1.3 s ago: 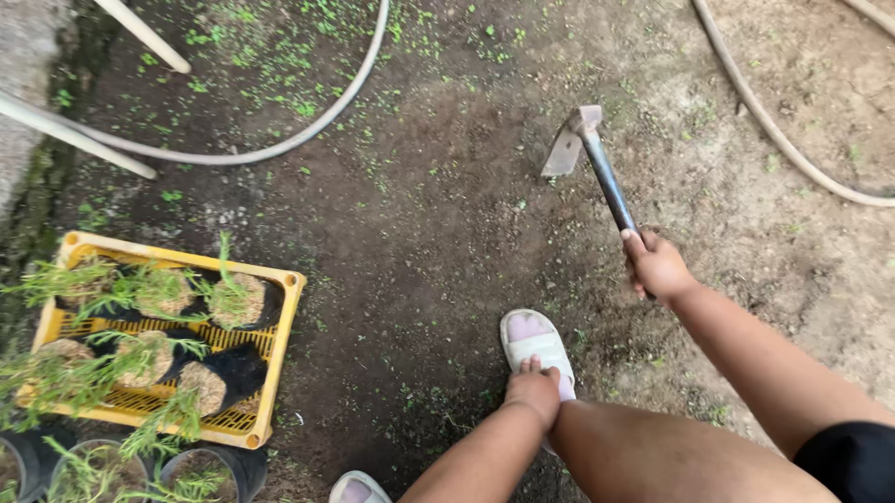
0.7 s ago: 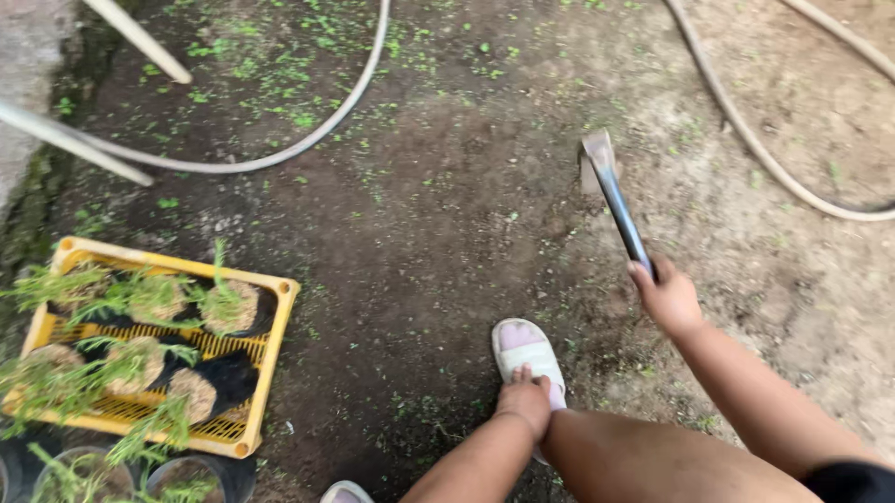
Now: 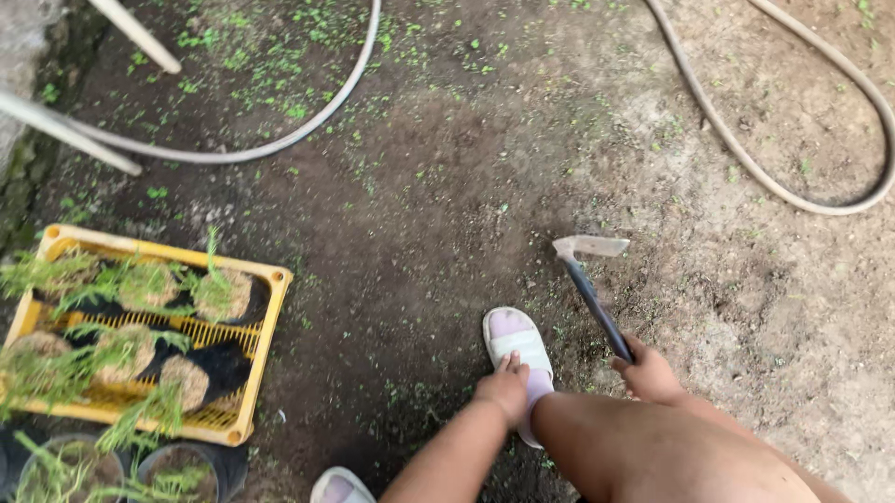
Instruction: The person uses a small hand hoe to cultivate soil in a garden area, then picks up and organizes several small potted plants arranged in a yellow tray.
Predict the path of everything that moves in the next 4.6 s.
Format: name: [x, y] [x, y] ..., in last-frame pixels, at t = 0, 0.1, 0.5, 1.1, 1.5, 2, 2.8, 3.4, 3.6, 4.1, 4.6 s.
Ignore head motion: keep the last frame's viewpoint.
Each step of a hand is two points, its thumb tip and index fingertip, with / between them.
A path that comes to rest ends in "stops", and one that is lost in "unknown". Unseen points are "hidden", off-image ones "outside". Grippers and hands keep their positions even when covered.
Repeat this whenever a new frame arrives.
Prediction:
small hand hoe with dark handle: [589, 293] [590, 289] [560, 279] [625, 306] [750, 273] [662, 306] [468, 314] [457, 326] [460, 328] [447, 352] [475, 337]
left hand: [515, 396]/[516, 369] [498, 389]/[510, 372] [391, 385]/[394, 360] [408, 484]/[411, 439] outside outside/[378, 480] outside outside outside outside outside
right hand: [614, 363]/[620, 334] [612, 356]/[616, 333] [594, 328]/[597, 318] [699, 360]/[693, 358] [812, 363]/[795, 359] [811, 485]/[804, 444] [506, 345]/[497, 336] [491, 376]/[492, 344] [483, 378]/[493, 325] [465, 401]/[471, 339] [462, 247]/[469, 225]

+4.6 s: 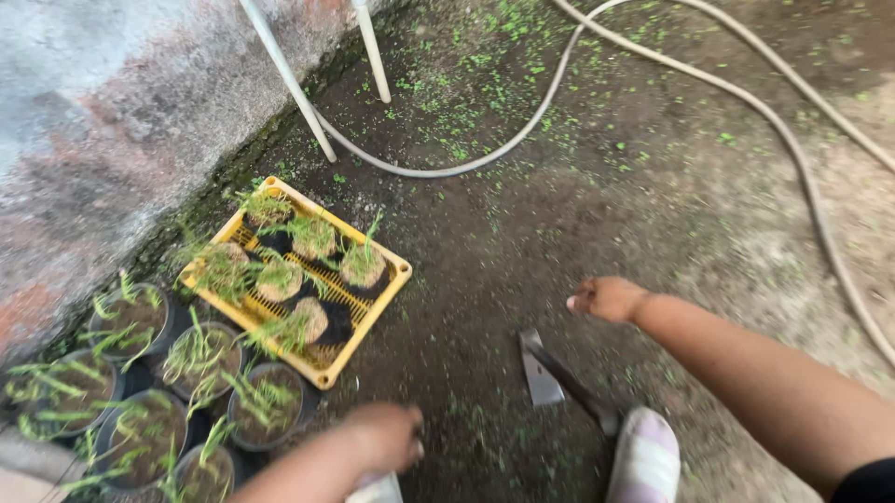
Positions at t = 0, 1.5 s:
small hand hoe with dark handle: [557, 373] [559, 329]
left hand: [415, 454]/[411, 427] [556, 443]/[549, 428]
right hand: [571, 301]/[578, 290] [571, 364]/[577, 366]

